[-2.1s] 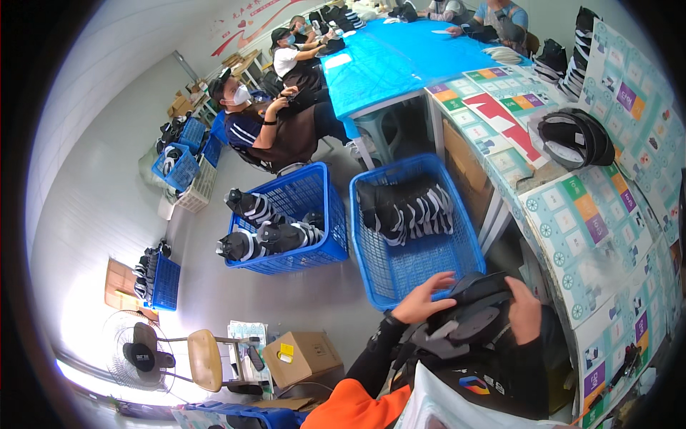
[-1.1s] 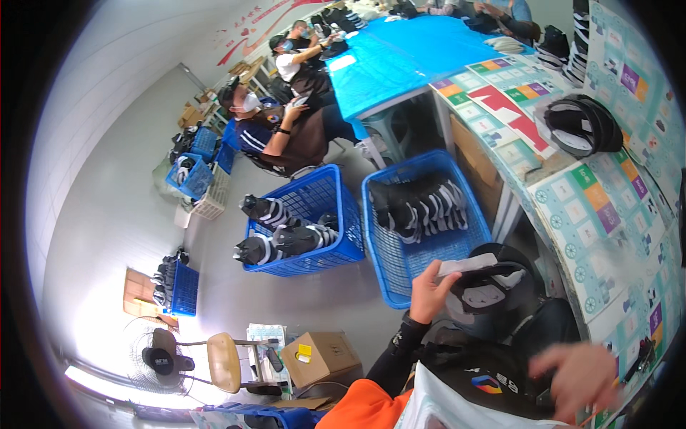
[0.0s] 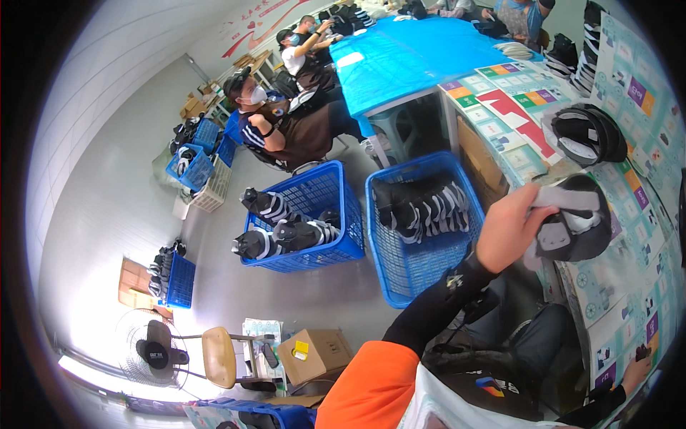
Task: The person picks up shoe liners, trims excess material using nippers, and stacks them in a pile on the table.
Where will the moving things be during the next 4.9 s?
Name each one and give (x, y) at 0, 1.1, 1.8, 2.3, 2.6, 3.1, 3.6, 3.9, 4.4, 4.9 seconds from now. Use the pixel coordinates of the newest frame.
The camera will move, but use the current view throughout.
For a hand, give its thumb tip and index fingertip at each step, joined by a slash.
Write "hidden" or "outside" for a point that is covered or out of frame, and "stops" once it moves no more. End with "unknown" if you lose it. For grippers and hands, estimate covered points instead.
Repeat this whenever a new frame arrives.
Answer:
black and gray padded liner: (570, 219) (630, 234) (633, 237) (637, 240) (638, 245) (635, 227) (638, 244) (646, 232) (643, 232) (644, 242)
red and black pneumatic nippers: hidden (648, 351) (645, 349) (644, 345) (645, 343) (639, 305) (636, 321) (637, 318) (637, 319) (639, 325)
left hand: (550, 211)/(540, 199) (640, 225)/(635, 210) (643, 234)/(639, 220) (648, 240)/(646, 223) (648, 242)/(647, 227) (645, 214)/(656, 196) (646, 229)/(649, 224) (653, 228)/(654, 221) (653, 232)/(653, 225) (648, 239)/(652, 232)

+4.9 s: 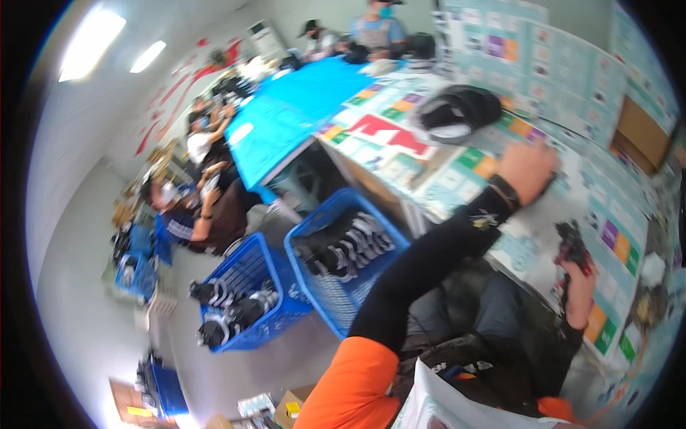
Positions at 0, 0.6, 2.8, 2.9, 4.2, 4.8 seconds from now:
black and gray padded liner: (536, 175) (596, 207) (575, 200) (575, 200) (421, 211) (276, 77)
red and black pneumatic nippers: (572, 247) (557, 233) (554, 219) (554, 220) (615, 264) (609, 266)
left hand: (539, 169)/(541, 161) (553, 167)/(547, 157) (547, 173)/(541, 166) (547, 174)/(542, 166) (385, 214)/(387, 214) (341, 102)/(311, 96)
right hand: (565, 260)/(565, 250) (550, 247)/(548, 240) (547, 232)/(545, 232) (550, 231)/(549, 231) (608, 265)/(620, 260) (494, 268)/(481, 304)

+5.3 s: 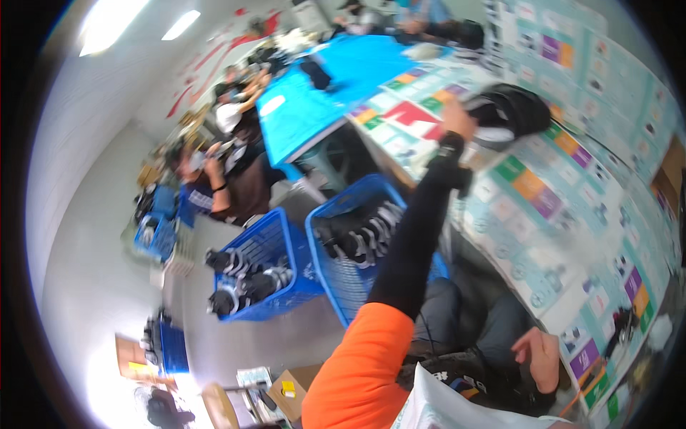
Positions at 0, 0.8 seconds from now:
left hand: (473, 118)/(452, 96) (506, 113)/(518, 108)
right hand: (532, 328)/(515, 350) (519, 320)/(518, 329)

